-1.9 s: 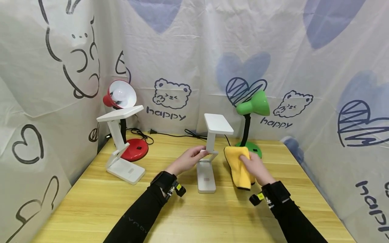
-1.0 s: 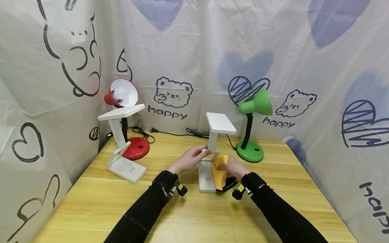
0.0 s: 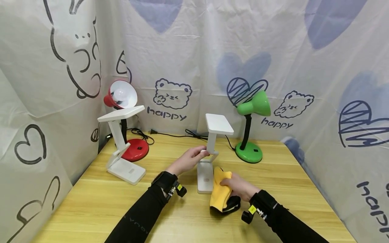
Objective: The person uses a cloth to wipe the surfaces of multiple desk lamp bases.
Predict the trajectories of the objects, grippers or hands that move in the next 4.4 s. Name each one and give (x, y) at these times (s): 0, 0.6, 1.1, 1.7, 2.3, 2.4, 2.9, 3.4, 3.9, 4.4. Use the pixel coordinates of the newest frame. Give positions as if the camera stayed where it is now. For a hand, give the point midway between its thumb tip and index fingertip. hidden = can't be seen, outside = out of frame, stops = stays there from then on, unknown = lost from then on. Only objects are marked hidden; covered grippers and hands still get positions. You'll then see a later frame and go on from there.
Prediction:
yellow cloth with black trim: (221, 192) (219, 170) (219, 176) (221, 197) (219, 183) (218, 178) (218, 171) (221, 187) (226, 201) (220, 178)
right hand: (218, 182) (215, 162) (216, 169) (217, 188) (215, 174) (215, 170) (215, 164) (217, 179) (218, 191) (216, 170)

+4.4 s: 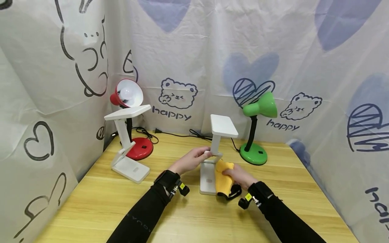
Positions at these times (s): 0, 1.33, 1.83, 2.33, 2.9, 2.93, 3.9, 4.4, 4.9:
yellow cloth with black trim: (224, 180) (219, 160) (226, 162) (226, 162) (221, 161) (221, 161) (225, 161) (227, 162) (223, 161)
right hand: (221, 172) (208, 151) (216, 150) (216, 151) (208, 152) (208, 152) unknown

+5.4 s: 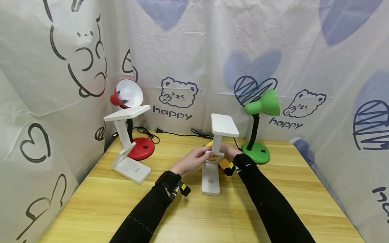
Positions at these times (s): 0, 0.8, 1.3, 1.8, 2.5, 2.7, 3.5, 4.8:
yellow cloth with black trim: (222, 161) (234, 168) (224, 187) (200, 184) (196, 180) (195, 180) (198, 191) (197, 178)
right hand: (209, 151) (227, 160) (215, 183) (200, 195) (200, 175) (200, 174) (203, 198) (203, 178)

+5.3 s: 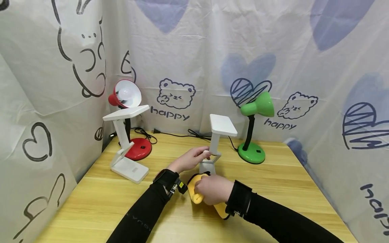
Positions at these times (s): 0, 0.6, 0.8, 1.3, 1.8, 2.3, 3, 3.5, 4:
yellow cloth with black trim: (196, 191) (196, 189) (195, 182) (194, 177) (195, 188) (197, 194) (193, 179) (192, 177) (196, 189)
right hand: (201, 196) (200, 192) (200, 186) (200, 179) (200, 192) (201, 199) (200, 179) (199, 175) (200, 192)

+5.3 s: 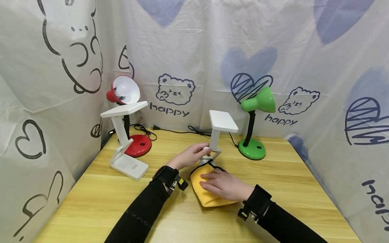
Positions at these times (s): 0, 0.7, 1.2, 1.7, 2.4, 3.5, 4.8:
yellow cloth with black trim: (207, 189) (208, 192) (220, 195) (223, 195) (206, 193) (224, 195) (214, 194)
right hand: (200, 188) (202, 189) (214, 190) (217, 191) (199, 188) (218, 188) (209, 189)

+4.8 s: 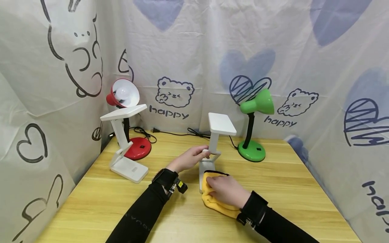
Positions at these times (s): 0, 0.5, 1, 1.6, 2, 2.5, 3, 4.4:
yellow cloth with black trim: (213, 196) (225, 197) (215, 197) (204, 195) (212, 197) (223, 195) (226, 188) (261, 177)
right hand: (209, 192) (220, 191) (209, 191) (197, 189) (207, 190) (219, 191) (219, 199) (269, 168)

